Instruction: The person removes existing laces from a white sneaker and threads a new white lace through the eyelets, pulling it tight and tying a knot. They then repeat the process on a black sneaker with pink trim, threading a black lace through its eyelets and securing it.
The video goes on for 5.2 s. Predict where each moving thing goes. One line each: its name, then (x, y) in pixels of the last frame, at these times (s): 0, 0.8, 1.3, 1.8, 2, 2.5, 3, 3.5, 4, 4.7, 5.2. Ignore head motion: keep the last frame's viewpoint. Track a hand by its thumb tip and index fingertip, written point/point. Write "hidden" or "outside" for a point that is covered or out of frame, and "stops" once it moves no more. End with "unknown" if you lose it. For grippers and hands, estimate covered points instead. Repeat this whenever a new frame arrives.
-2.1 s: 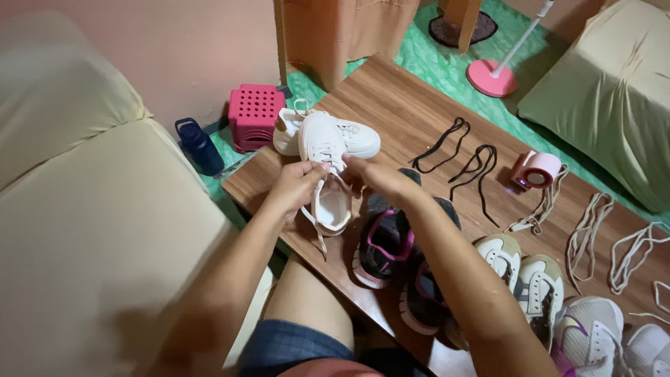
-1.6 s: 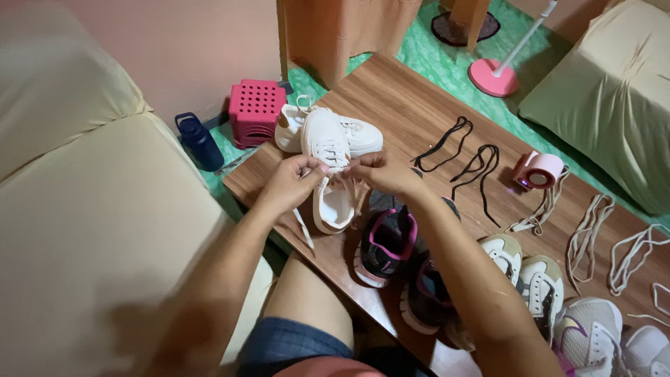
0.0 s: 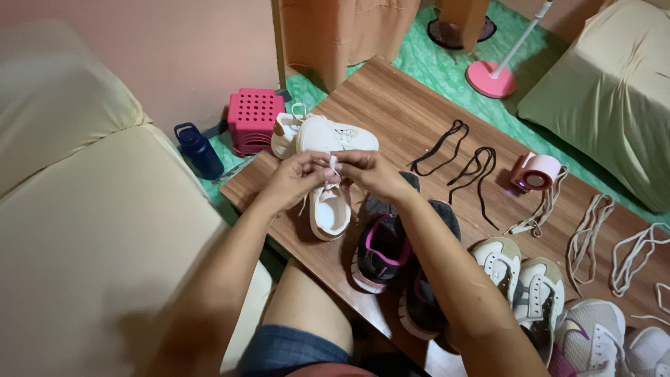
left hand: (330, 171)/(332, 157) (330, 168)/(324, 169) (328, 178)/(326, 172) (319, 172)/(330, 177) (314, 171)/(324, 174) (288, 179)/(298, 178) (285, 176)/(291, 179) (285, 177)/(291, 179) (324, 210)/(296, 167) (327, 220)/(299, 173) (289, 131)/(273, 113)
right hand: (340, 167)/(329, 164) (340, 159)/(333, 162) (338, 156)/(327, 154) (331, 174)/(330, 177) (340, 172)/(341, 177) (358, 182)/(355, 181) (369, 172)/(361, 175) (372, 179)/(376, 190) (342, 206)/(332, 168) (329, 208)/(343, 136) (342, 212)/(352, 163)

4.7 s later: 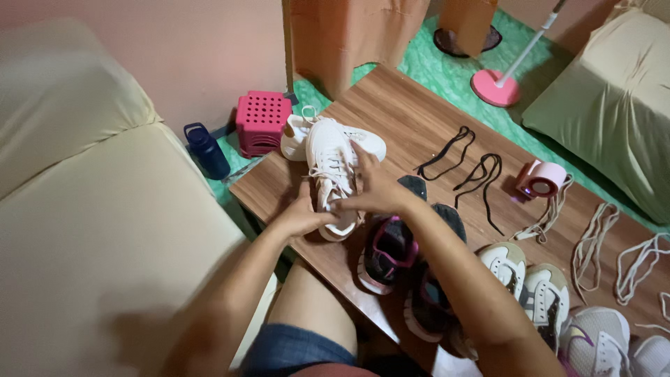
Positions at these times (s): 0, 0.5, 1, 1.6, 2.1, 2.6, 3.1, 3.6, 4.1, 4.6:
white sneaker with brown stripes: (332, 176) (337, 180) (376, 171) (352, 160) (351, 166) stops
white sneaker with brown stripes: (355, 140) (356, 143) (328, 156) (317, 148) (316, 152) (315, 153) (318, 154) (319, 150) (321, 152) (316, 152)
left hand: (336, 220)/(309, 173) (300, 132)/(284, 113) (309, 143)/(305, 140) (302, 156)/(291, 139) (309, 123)/(310, 115) (298, 128)/(298, 118) (321, 138)/(316, 134) (314, 152)/(323, 123) (313, 144)/(327, 128) (308, 145)/(321, 127)
right hand: (339, 208)/(355, 138) (351, 213)/(361, 165) (385, 188)/(397, 166) (355, 163)/(360, 160) (378, 145)/(376, 144) (384, 146)/(381, 141) (351, 149)/(355, 143) (359, 143)/(361, 133) (360, 162)/(357, 139) (365, 165)/(352, 136)

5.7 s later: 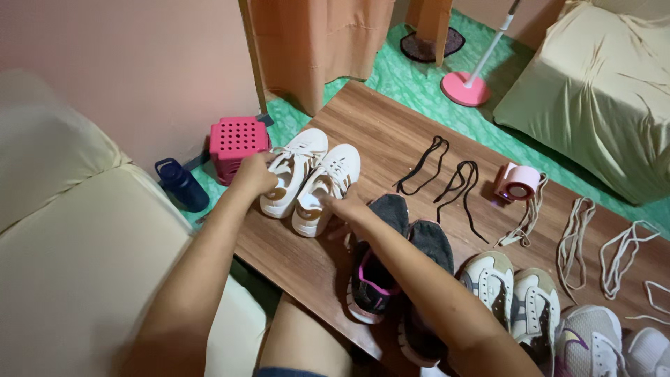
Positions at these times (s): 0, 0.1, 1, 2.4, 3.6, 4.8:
white sneaker with brown stripes: (327, 188) (326, 189) (312, 198) (299, 196) stops
white sneaker with brown stripes: (293, 171) (293, 172) (277, 177) (270, 174) stops
black shoelace: (423, 165) (423, 165) (423, 165) (423, 165) (440, 164) (423, 151)
left hand: (273, 178)/(278, 159) (275, 182)/(277, 167) (248, 191)/(256, 174) (347, 221)/(352, 209) (396, 194)/(401, 184) (395, 149)/(395, 146)
right hand: (323, 201)/(342, 189) (320, 197)/(340, 190) (302, 217)/(343, 188) (360, 224)/(356, 193) (437, 191)/(433, 185) (408, 152)/(401, 146)

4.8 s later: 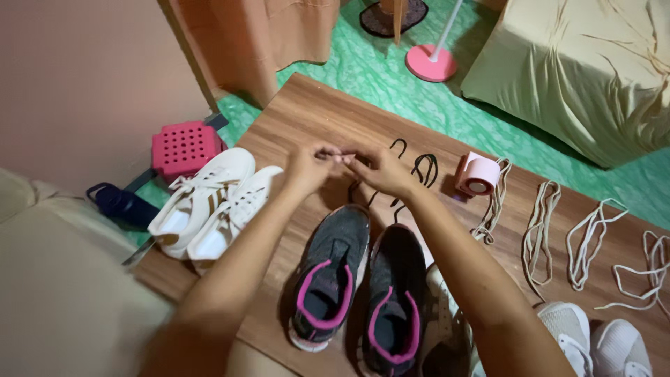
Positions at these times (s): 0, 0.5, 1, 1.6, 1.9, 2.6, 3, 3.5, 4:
black sneaker with pink trim: (330, 274) (330, 274) (330, 274) (327, 278) (309, 278) (297, 275) (296, 269) (290, 279) (291, 278)
black shoelace: (361, 162) (272, 135) (312, 200) (400, 205) (425, 224) (382, 213) (379, 209) (376, 214) (376, 223)
left hand: (339, 157)/(338, 154) (112, 120)/(111, 121) (310, 193)/(308, 188) (320, 284)/(315, 251) (288, 262)/(295, 247) (283, 262)/(281, 252) (280, 250)/(280, 239) (289, 258)/(283, 246) (288, 259)/(281, 255)
right hand: (350, 163)/(343, 155) (410, 156)/(417, 148) (328, 207)/(320, 179) (428, 130)/(426, 128) (346, 220)/(345, 217) (321, 235)/(321, 231) (309, 228)/(306, 226) (302, 232)/(294, 226) (305, 235)/(296, 228)

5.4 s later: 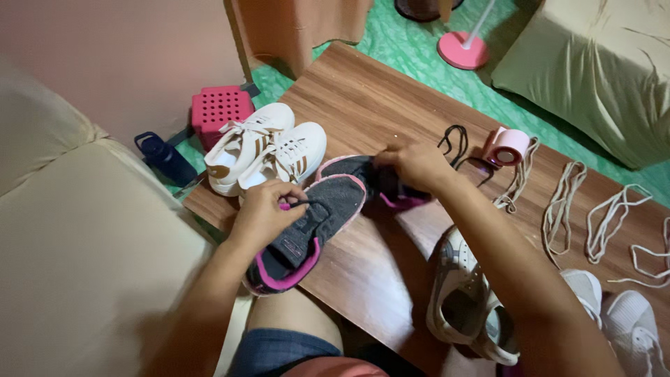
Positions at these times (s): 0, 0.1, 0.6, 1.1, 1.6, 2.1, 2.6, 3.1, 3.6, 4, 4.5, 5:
black sneaker with pink trim: (308, 230) (307, 229) (314, 248) (325, 247) (325, 245) (325, 245) (325, 245) (325, 245) (340, 244) (370, 230) (374, 205) (371, 202)
black sneaker with pink trim: (379, 180) (373, 176) (368, 186) (371, 173) (375, 172) (374, 169) (377, 172) (374, 177) (359, 167) (343, 162) stops
black shoelace: (476, 168) (473, 163) (375, 69) (350, 150) (344, 148) (417, 100) (452, 86) (400, 139) (413, 172) (458, 80) (414, 120) (407, 130)
left hand: (305, 207)/(301, 197) (306, 208)/(301, 198) (317, 223)/(314, 213) (335, 224)/(341, 196) (351, 194)/(341, 172) (367, 146)/(368, 149) (361, 140)/(364, 120) (339, 197)/(340, 172) (315, 227)/(327, 216) (335, 229)/(343, 212) (343, 218)/(344, 195) (350, 210)/(342, 182)
right hand: (393, 166)/(375, 163) (383, 163)/(369, 161) (393, 27)/(390, 8) (346, 163)/(338, 149) (340, 151)/(337, 152) (463, 35)/(465, 32) (498, 65)/(488, 69) (399, 163)/(398, 155) (387, 140)/(380, 130) (472, 62)/(463, 68) (408, 101)/(408, 101) (404, 121)/(398, 114)

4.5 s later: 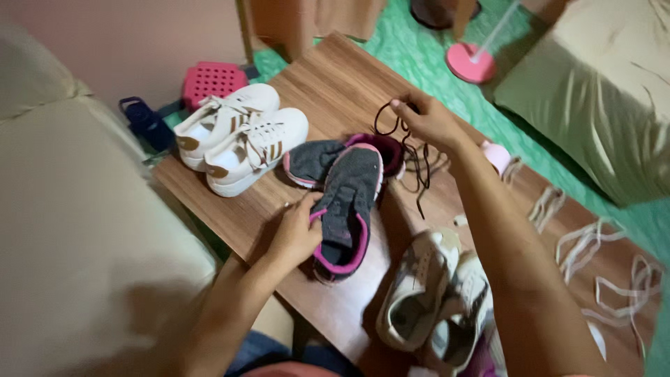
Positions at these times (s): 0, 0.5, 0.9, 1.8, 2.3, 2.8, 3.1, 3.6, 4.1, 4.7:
black sneaker with pink trim: (347, 209) (346, 206) (354, 203) (351, 205) (349, 203) (346, 195) (346, 194) (345, 199) stops
black shoelace: (398, 128) (388, 138) (412, 157) (405, 161) (408, 160) (400, 158) (400, 165) (403, 158) (413, 132) (399, 179)
left hand: (316, 219)/(319, 196) (326, 212)/(322, 182) (340, 233)/(322, 192) (346, 221)/(319, 187) (338, 218)/(317, 186) (333, 210)/(315, 183) (330, 211)/(315, 184) (328, 208)/(316, 185) (330, 200)/(321, 181) (333, 200)/(316, 183)
right hand: (393, 108)/(395, 109) (385, 127)/(382, 120) (364, 166)/(389, 133) (346, 167)/(381, 138) (346, 163)/(380, 135) (358, 156)/(373, 133) (361, 161)/(376, 148) (357, 162)/(374, 157) (427, 96)/(427, 95) (408, 138)/(400, 153)

